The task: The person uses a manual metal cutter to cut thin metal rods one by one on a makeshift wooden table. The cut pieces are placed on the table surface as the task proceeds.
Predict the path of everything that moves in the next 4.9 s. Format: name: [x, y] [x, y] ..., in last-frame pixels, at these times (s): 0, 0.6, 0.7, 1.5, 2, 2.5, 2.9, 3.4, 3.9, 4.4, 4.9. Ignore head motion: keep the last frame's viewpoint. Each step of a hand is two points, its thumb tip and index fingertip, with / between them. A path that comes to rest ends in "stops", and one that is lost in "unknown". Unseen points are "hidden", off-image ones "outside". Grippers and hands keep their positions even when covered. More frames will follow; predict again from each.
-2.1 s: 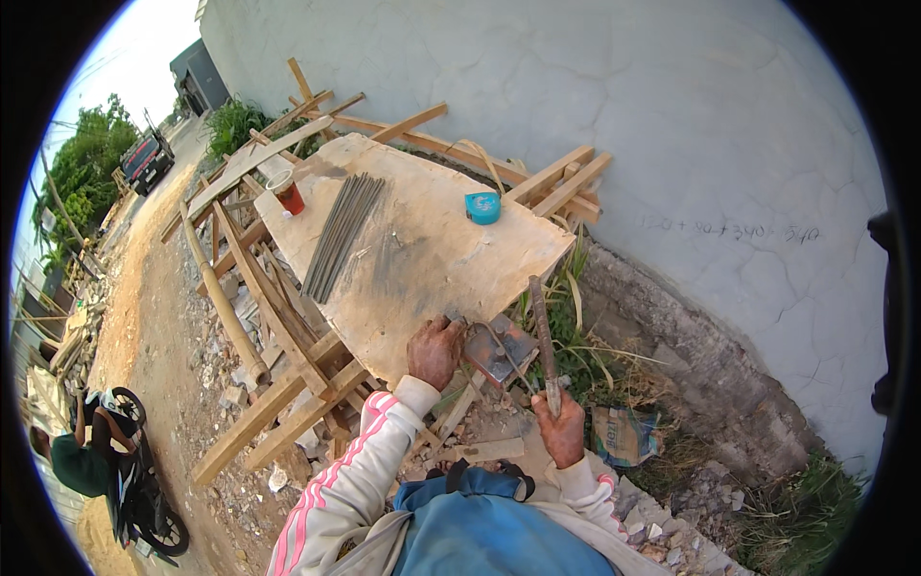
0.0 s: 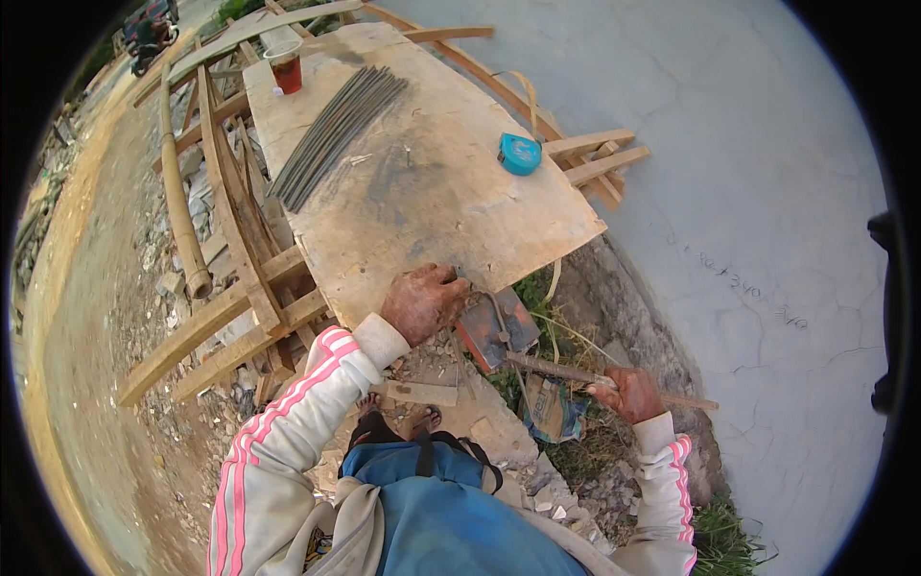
long rusty metal bending tool: [610, 382] [612, 385] [607, 383] [596, 393] [601, 390] [596, 391] [587, 423] [571, 454] [529, 471] [549, 465] [542, 468]
left hand: [456, 303]/[460, 292] [456, 296]/[460, 286] [455, 297]/[459, 286] [455, 294]/[459, 285] [460, 297]/[458, 289] [456, 297]/[457, 288] [459, 295]/[462, 285] [468, 290]/[470, 282] stops
right hand: [588, 392]/[612, 388] [618, 404]/[640, 400] [646, 406]/[666, 407] [668, 416]/[676, 434] [661, 410]/[670, 427] [658, 412]/[666, 429] [640, 470]/[642, 484] [592, 527]/[595, 533] [517, 555]/[528, 570] [539, 558]/[553, 573] [533, 560]/[546, 570]

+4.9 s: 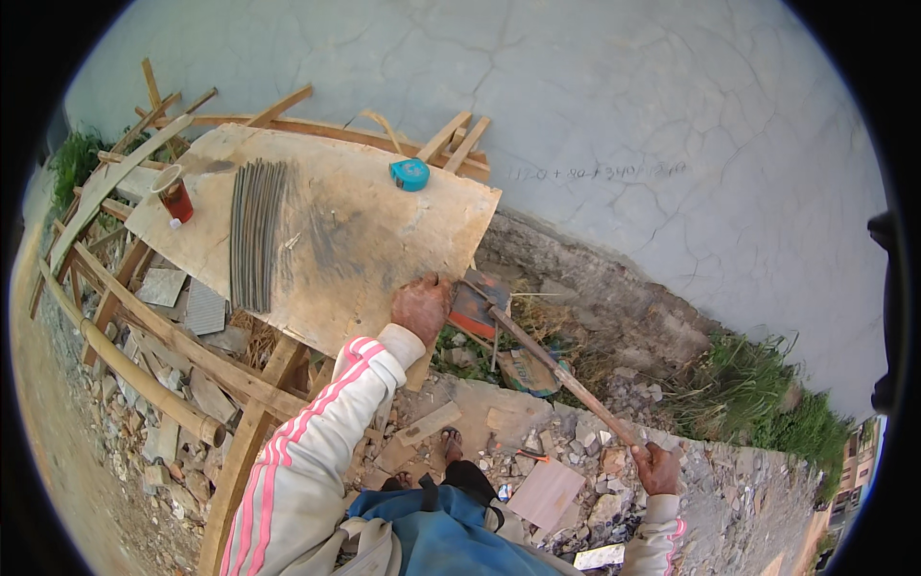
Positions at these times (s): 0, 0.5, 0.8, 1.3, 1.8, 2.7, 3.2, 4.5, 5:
long rusty metal bending tool: [577, 389] [557, 413] [560, 404] [549, 417] [532, 441] [523, 371] [493, 322] [495, 305] [510, 291]
bent thin metal rod: [486, 298] [487, 300] [486, 297] [485, 301] [476, 299] [477, 300] [462, 287] [451, 273] [468, 287]
left hand: [444, 296]/[440, 289] [445, 294]/[440, 290] [443, 294]/[443, 286] [444, 295]/[441, 286] [435, 288]/[435, 282] [434, 299]/[428, 296] [442, 296]/[436, 292] [432, 294]/[432, 291] [430, 312]/[424, 310]
right hand: [630, 450]/[644, 453] [594, 488]/[607, 497] [606, 477]/[618, 486] [586, 494]/[599, 510] [548, 516]/[559, 535] [514, 401]/[522, 414] [486, 355]/[486, 364] [488, 341]/[488, 344] [507, 314]/[508, 321]

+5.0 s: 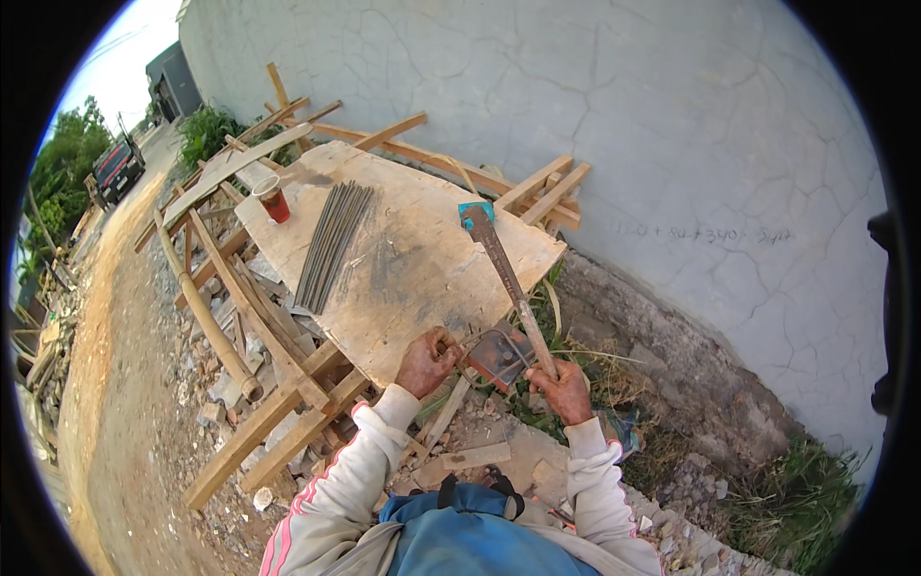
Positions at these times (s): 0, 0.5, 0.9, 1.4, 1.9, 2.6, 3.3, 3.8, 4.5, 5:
long rusty metal bending tool: [541, 350] [537, 340] [536, 344] [538, 348] [537, 346] [547, 340] [520, 363] [497, 396] [504, 387] [517, 387]
bent thin metal rod: [499, 337] [494, 343] [497, 344] [499, 347] [496, 345] [507, 343] [490, 348] [488, 358] [490, 364] [484, 374]
left hand: [457, 351]/[454, 348] [459, 357]/[457, 352] [468, 352]/[468, 344] [470, 353]/[469, 345] [470, 354]/[470, 343] [472, 348]/[477, 333] [466, 348]/[470, 342] [457, 387]/[449, 390] [483, 410]/[484, 414] [479, 406]/[479, 412]
right hand: [530, 372]/[532, 380] [526, 371]/[528, 377] [523, 375]/[525, 381] [523, 376]/[525, 380] [524, 376]/[527, 383] [533, 376]/[535, 380] [516, 395]/[519, 384] [498, 415]/[506, 405] [492, 415]/[499, 411] [495, 418]/[506, 419]

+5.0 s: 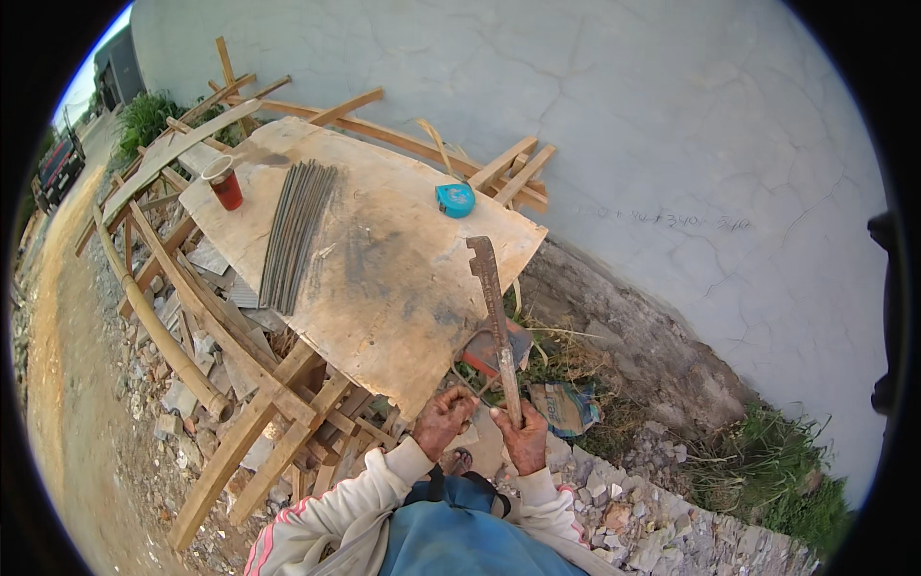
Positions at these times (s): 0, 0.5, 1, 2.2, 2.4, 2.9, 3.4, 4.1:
long rusty metal bending tool: [509, 377] [563, 453] [543, 472] [527, 483] [526, 484] [523, 486] stops
bent thin metal rod: [478, 367] [487, 358] stops
left hand: [476, 400]/[476, 407] [477, 400]/[473, 404] [475, 398]/[474, 404] [481, 390]/[484, 391] [482, 386]/[487, 386] [474, 390]/[475, 389] [478, 389]/[479, 389] [479, 388]/[485, 388]
right hand: [492, 411]/[501, 410] [559, 481]/[560, 490] [544, 503]/[550, 502] [521, 502]/[534, 508] [518, 501]/[531, 509] [517, 505]/[529, 514] [513, 504]/[528, 513] [507, 506]/[521, 517]

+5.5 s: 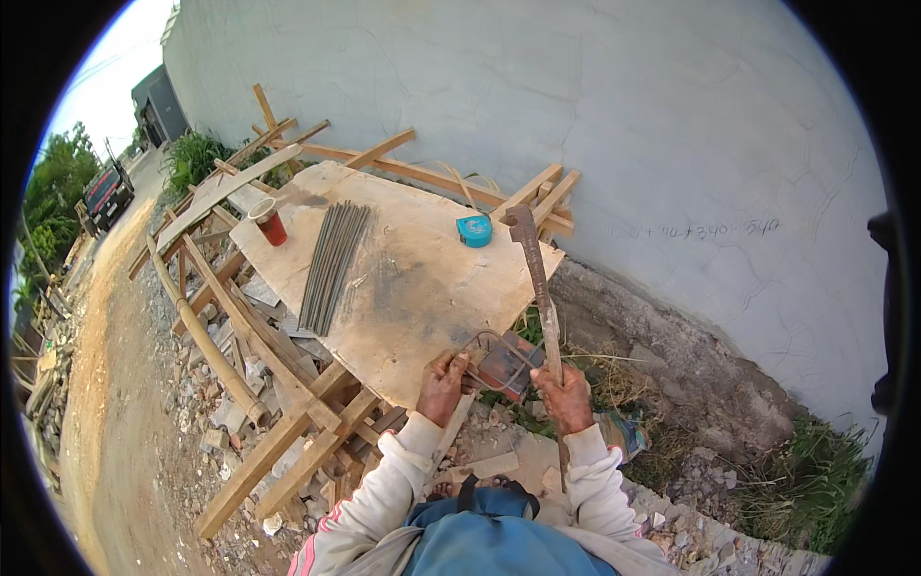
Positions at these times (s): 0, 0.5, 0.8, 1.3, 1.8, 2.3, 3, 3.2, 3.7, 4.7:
long rusty metal bending tool: [553, 346] [543, 351] [535, 348] [584, 376] [636, 392] [634, 365] [626, 350] [627, 353] [625, 375] [630, 367]
right hand: [533, 373]/[537, 382] [528, 369]/[534, 376] [525, 371]/[529, 375] [575, 390]/[585, 392] [634, 403]/[647, 401] [640, 375]/[650, 365] [633, 354]/[643, 345] [631, 356]/[640, 349] [629, 377]/[638, 373] [633, 369]/[641, 366]

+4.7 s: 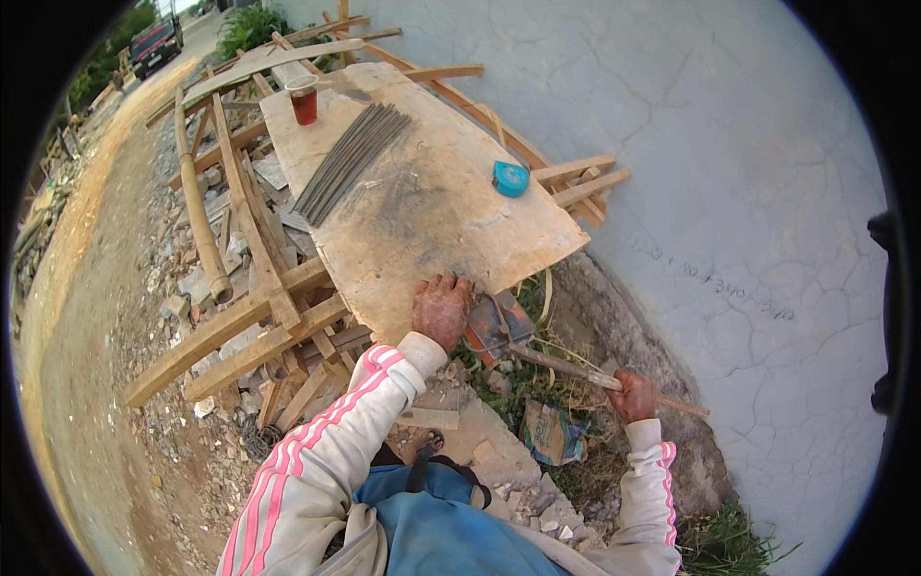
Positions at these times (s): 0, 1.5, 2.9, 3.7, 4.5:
long rusty metal bending tool: [607, 382] [605, 385] [560, 457] [549, 476] [477, 498]
left hand: [465, 297]/[463, 289] [468, 296]/[462, 288] [477, 294]/[474, 286] [482, 296]/[478, 288] [489, 297]/[485, 286]
right hand: [609, 386]/[618, 385] [603, 390]/[613, 387] [542, 449]/[561, 476] [535, 472]/[551, 486] outside

